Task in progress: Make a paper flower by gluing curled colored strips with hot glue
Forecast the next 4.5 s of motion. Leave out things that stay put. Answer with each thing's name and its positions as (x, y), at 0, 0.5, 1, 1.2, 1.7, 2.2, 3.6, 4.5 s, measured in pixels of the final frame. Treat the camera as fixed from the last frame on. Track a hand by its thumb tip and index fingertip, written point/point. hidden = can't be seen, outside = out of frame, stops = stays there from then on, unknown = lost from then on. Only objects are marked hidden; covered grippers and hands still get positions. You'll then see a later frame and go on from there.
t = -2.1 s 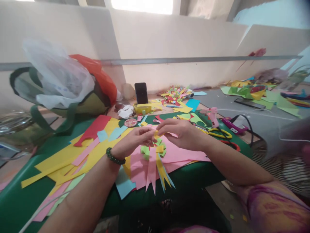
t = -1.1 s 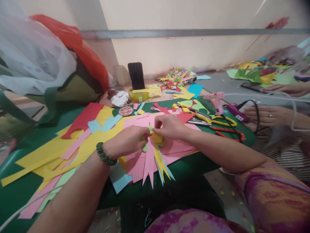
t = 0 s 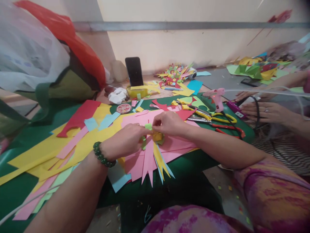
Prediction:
left hand: (147, 137)/(154, 138) (151, 138)/(153, 141) (149, 137)/(153, 139) (147, 137)/(151, 138) (151, 138)/(156, 135) (151, 138)/(151, 142) (145, 138)/(150, 137) (141, 139)/(148, 138)
right hand: (155, 127)/(154, 128) (154, 127)/(153, 128) (156, 124)/(154, 119) (157, 125)/(158, 123) (156, 128)/(158, 125) (155, 124)/(157, 124) (155, 122)/(156, 121) (150, 131)/(146, 111)

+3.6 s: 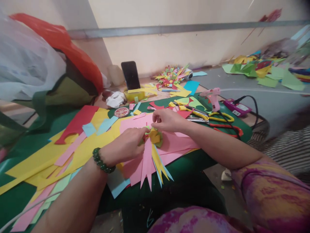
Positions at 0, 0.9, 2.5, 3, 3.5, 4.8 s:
green and yellow paper flower with ribbon tails: (153, 138) (152, 138) (148, 142) stops
pink hot glue gun: (213, 97) (213, 97) hidden hidden (164, 126) (161, 124)
left hand: (143, 141)/(148, 139) (139, 142)/(146, 141) (140, 140)/(140, 149) (137, 144)/(139, 150) stops
right hand: (153, 124)/(154, 124) (149, 134)/(144, 114) unknown

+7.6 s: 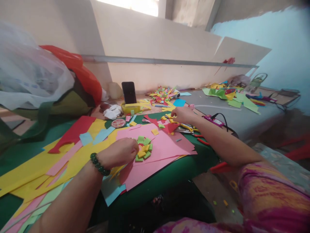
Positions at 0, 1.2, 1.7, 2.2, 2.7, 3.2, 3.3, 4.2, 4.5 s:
small folded yellow paper strip: (173, 116) (143, 126) (140, 125) (133, 121) (99, 108) (135, 118) (140, 121) (145, 131) (145, 141)
left hand: (134, 151)/(135, 159) (142, 129)/(141, 132) (139, 129)/(138, 131) (132, 125)/(131, 126) (97, 111)/(94, 113) (133, 124)/(132, 128) (135, 128)/(136, 133) (140, 137)/(138, 137) (134, 148)/(137, 152)
right hand: (175, 119)/(173, 118) (141, 128)/(148, 131) (138, 137)/(137, 128) (164, 118)/(166, 117) (170, 111)/(173, 115) (149, 114)/(148, 111) (133, 127)/(134, 121) (145, 130)/(145, 130) (145, 138)/(145, 140)

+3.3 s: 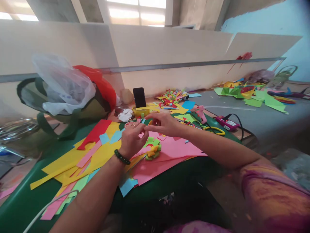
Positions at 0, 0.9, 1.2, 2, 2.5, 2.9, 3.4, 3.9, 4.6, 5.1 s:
small folded yellow paper strip: (150, 123) (154, 132) (155, 141) (154, 145) stops
left hand: (145, 129)/(146, 133) (150, 138)/(148, 137) (145, 148)/(148, 151) (147, 148)/(149, 153) (147, 148)/(149, 153) (145, 148)/(148, 154) (146, 149)/(148, 154) (149, 150)/(151, 156) (147, 149)/(149, 156) (149, 148)/(150, 154)
right hand: (144, 128)/(144, 123) (155, 131)/(154, 131) (155, 138)/(154, 140) (155, 140)/(153, 142) (155, 139)/(151, 139) (156, 140)/(151, 141) (155, 141)/(151, 142) (154, 139)/(150, 140) (155, 141)/(158, 144) (154, 141)/(158, 144)

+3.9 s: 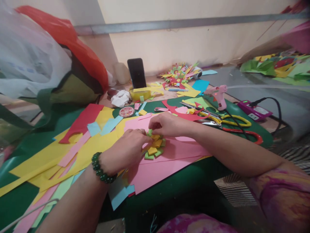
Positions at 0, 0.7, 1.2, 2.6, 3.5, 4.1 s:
right hand: (155, 131)/(150, 132) (157, 134)/(160, 137) (155, 133)/(160, 137) (156, 132)/(155, 125) (168, 139)/(171, 139) (171, 92)/(170, 96)

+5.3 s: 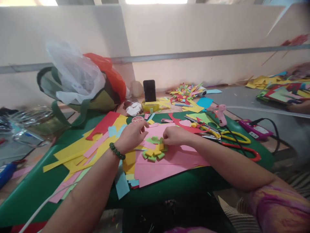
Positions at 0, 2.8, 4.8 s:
pink hot glue gun: (220, 113) (172, 136) hidden
left hand: (145, 132)/(148, 130) (143, 150)/(145, 157) (146, 151)/(145, 156)
right hand: (163, 141)/(168, 145) (169, 143)/(178, 145) unknown

